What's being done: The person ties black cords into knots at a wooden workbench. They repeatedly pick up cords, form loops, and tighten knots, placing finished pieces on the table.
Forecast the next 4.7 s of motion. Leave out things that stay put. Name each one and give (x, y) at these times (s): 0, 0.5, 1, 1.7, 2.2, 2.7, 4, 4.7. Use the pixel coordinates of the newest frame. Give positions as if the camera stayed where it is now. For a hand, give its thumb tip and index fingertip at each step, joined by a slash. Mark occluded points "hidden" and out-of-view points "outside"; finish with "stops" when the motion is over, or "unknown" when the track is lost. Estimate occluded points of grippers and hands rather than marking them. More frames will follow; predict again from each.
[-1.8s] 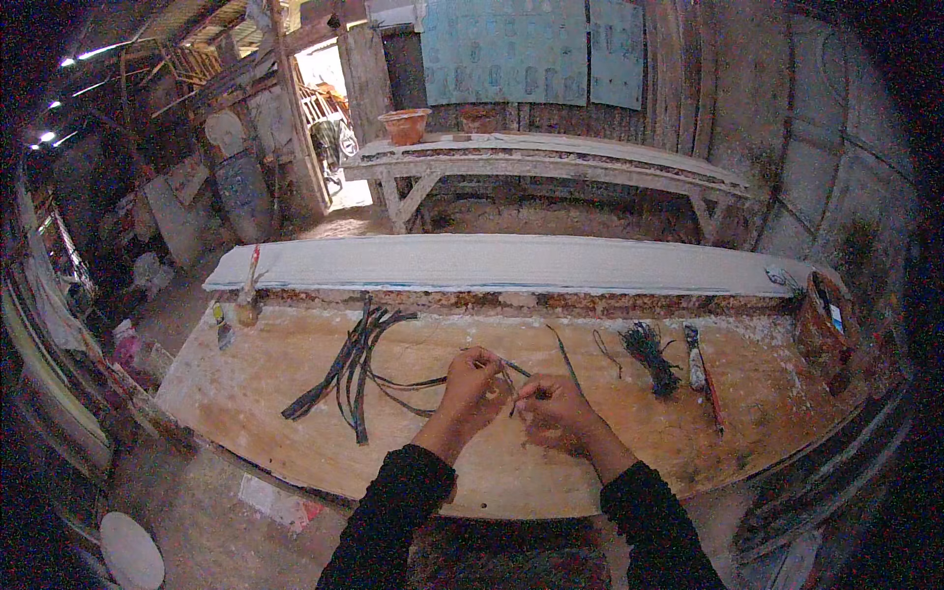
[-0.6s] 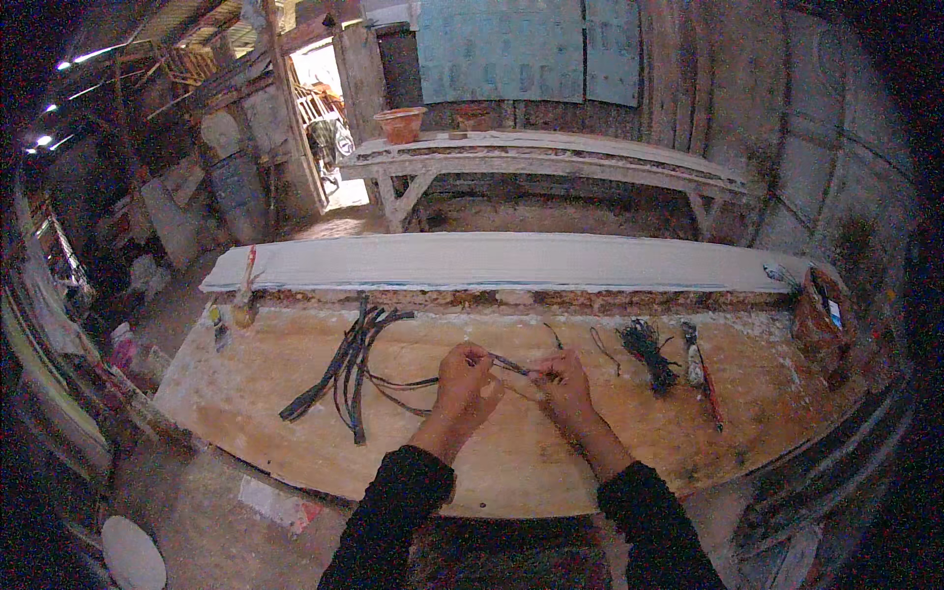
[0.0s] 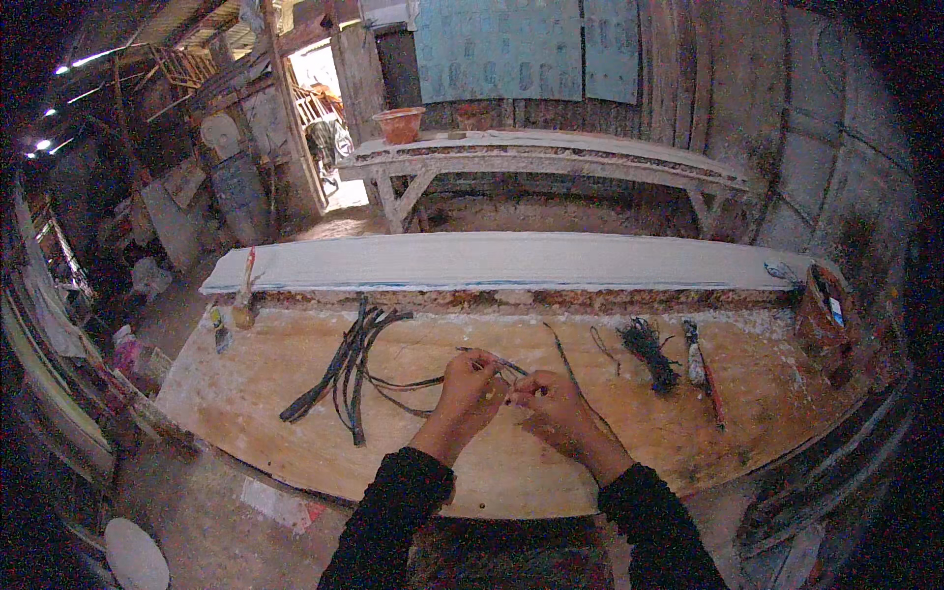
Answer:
thin black cord: (506, 379) (552, 380) (531, 361) (513, 385) (555, 385) (541, 362) (529, 375) (551, 380)
left hand: (499, 367)/(495, 366) (544, 403)/(542, 405) (509, 366)/(504, 370) (509, 367)/(507, 368) (554, 409)/(549, 412) (521, 370)/(516, 376) (524, 379)/(523, 379) (541, 404)/(543, 404)
right hand: (511, 403)/(515, 398) (557, 359)/(560, 357) (548, 364)/(556, 362) (513, 404)/(518, 400) (554, 364)/(551, 357) (557, 360)/(563, 357) (537, 374)/(542, 374) (551, 356)/(556, 354)

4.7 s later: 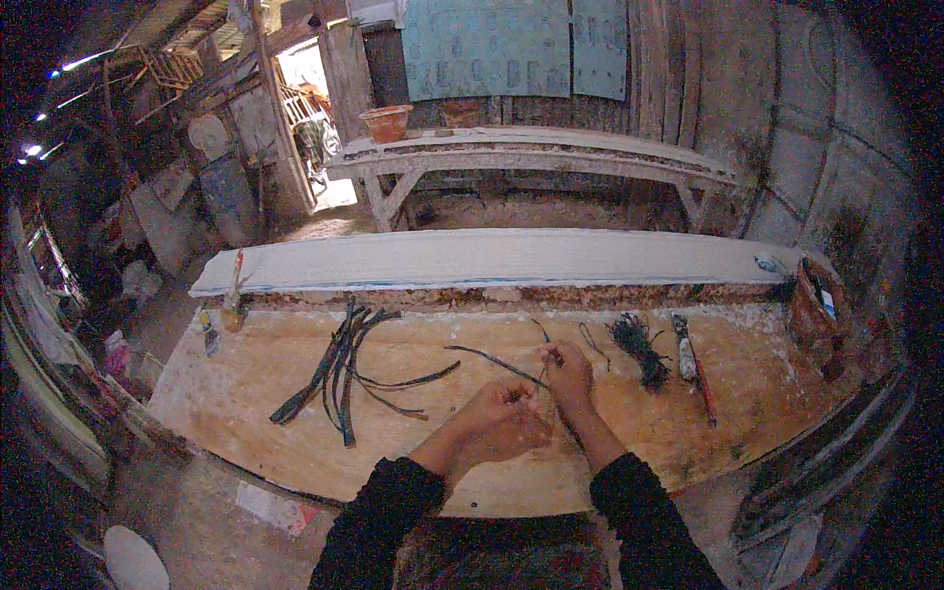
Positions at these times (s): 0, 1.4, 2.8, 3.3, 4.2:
thin black cord: (540, 378) (491, 382) (581, 342) stops
thin black cord: (544, 333) (544, 333) (549, 366) (531, 383) (545, 341)
left hand: (531, 402)/(533, 402) (463, 345)/(464, 346) (508, 380)/(513, 362) (505, 391)/(508, 361) (484, 358)/(483, 351)
right hand: (540, 354)/(545, 351) (505, 396)/(509, 394) (550, 378)/(558, 372) (521, 386)/(522, 386) (606, 329)/(602, 342)

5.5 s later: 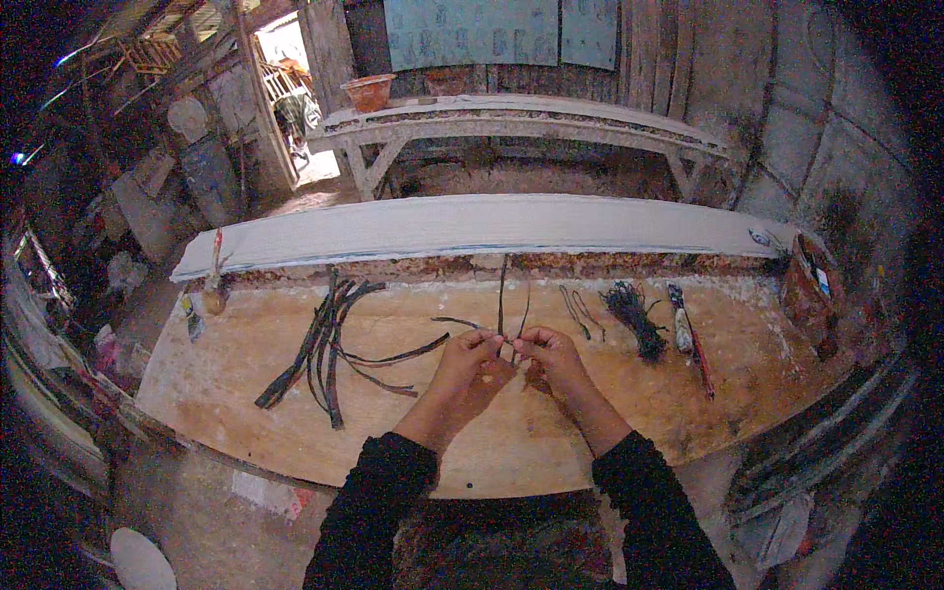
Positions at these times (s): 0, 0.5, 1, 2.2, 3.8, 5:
thin black cord: (509, 280) (514, 287) (517, 292) (497, 311) (458, 318) (527, 312)
right hand: (516, 342)/(518, 347) (512, 346)/(517, 346) (510, 346)/(518, 343) (505, 372)/(502, 350) (510, 348)/(510, 351) (509, 360)/(511, 352)

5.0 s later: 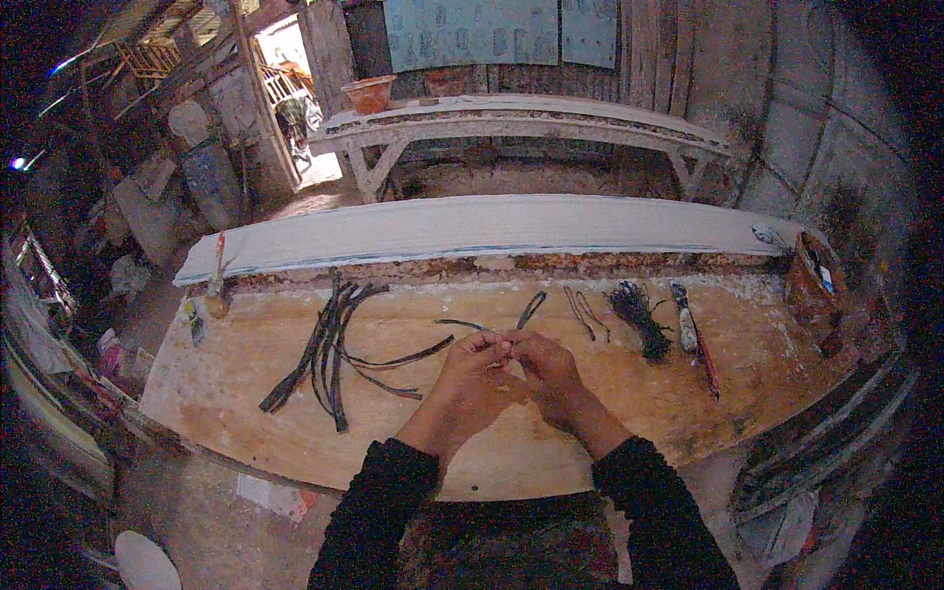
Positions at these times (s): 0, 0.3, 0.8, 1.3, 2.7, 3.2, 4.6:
thin black cord: (528, 313) (531, 323) (535, 322) (512, 348) (508, 355) (507, 357) (505, 345)
left hand: (508, 342)/(507, 343) (505, 344)/(500, 332) (505, 345)/(498, 331) (512, 354)/(500, 337) (503, 351)/(498, 340) (508, 348)/(509, 342) (484, 331)/(480, 329)
right hand: (510, 361)/(512, 354) (516, 358)/(514, 352) (514, 348)/(514, 342) (516, 337)/(517, 341) (511, 352)/(510, 354) (515, 339)/(510, 342) (504, 351)/(513, 348)

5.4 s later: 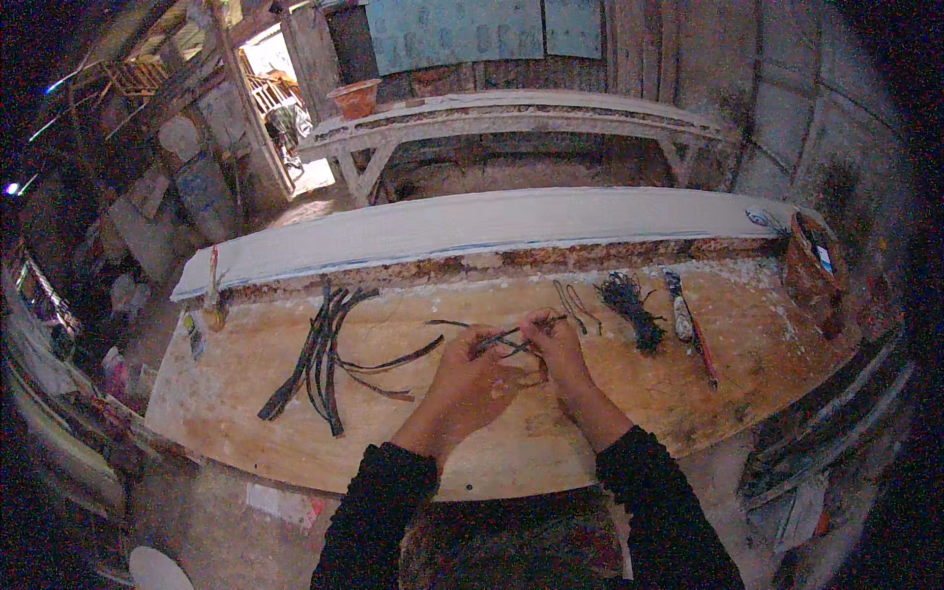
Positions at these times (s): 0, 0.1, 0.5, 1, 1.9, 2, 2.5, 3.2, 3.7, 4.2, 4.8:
thin black cord: (513, 330) (512, 330) (501, 318) (494, 327) (505, 329) (488, 336) (479, 348) (530, 341) (471, 353) (479, 350) (529, 342)
left hand: (508, 352)/(504, 335) (500, 347)/(497, 334) (480, 336)/(472, 331) (475, 336)/(458, 314) (472, 336)/(466, 333) (465, 329)/(459, 329) (464, 331)/(463, 333) (513, 370)/(504, 370) (455, 324)/(450, 326) (466, 329)/(463, 330) (512, 374)/(508, 373)
right hand: (520, 322)/(524, 326) (522, 321)/(525, 323) (538, 314)/(534, 304) (510, 344)/(517, 328) (526, 323)/(531, 322) (514, 341)/(518, 341) (490, 375)/(494, 368) (541, 313)/(542, 306) (488, 376)/(489, 370) (497, 368)/(500, 363) (541, 321)/(537, 310)

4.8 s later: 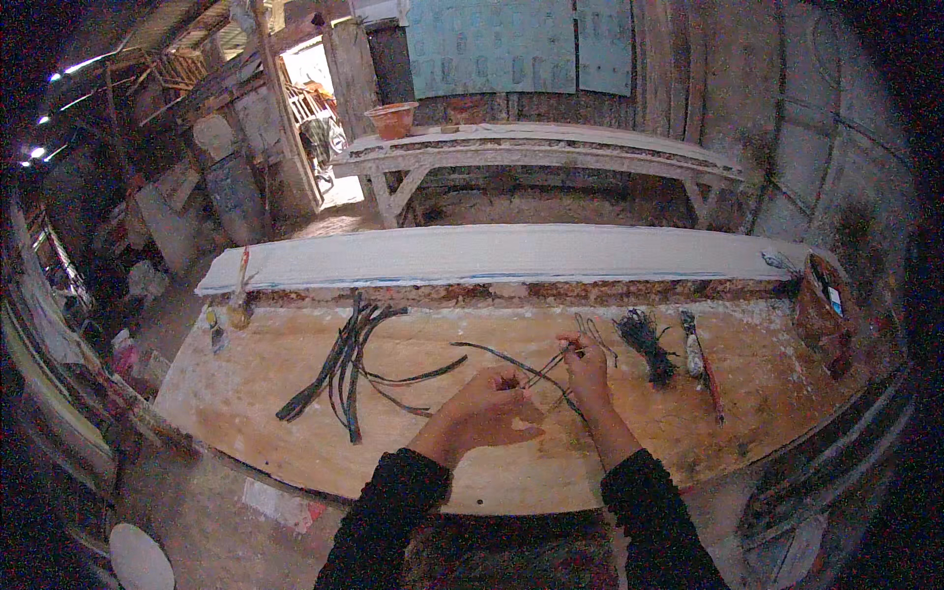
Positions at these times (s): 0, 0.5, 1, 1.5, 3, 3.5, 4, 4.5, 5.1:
thin black cord: (546, 369) (496, 374) (484, 381) (521, 362) (513, 354) (494, 376) (539, 373) (537, 357) (490, 376)
left hand: (528, 397)/(524, 396) (481, 348)/(477, 352) (480, 351)/(479, 355) (505, 369)/(503, 370) (501, 373)/(493, 360) (482, 348)/(476, 349) (527, 396)/(522, 394) (517, 378)/(511, 380) (479, 352)/(477, 354)
right hand: (558, 349)/(554, 339) (513, 395)/(513, 383) (497, 408)/(490, 400) (531, 369)/(533, 363) (531, 358)/(536, 359) (506, 397)/(504, 394) (548, 355)/(553, 349) (557, 348)/(564, 342) (502, 401)/(497, 400)

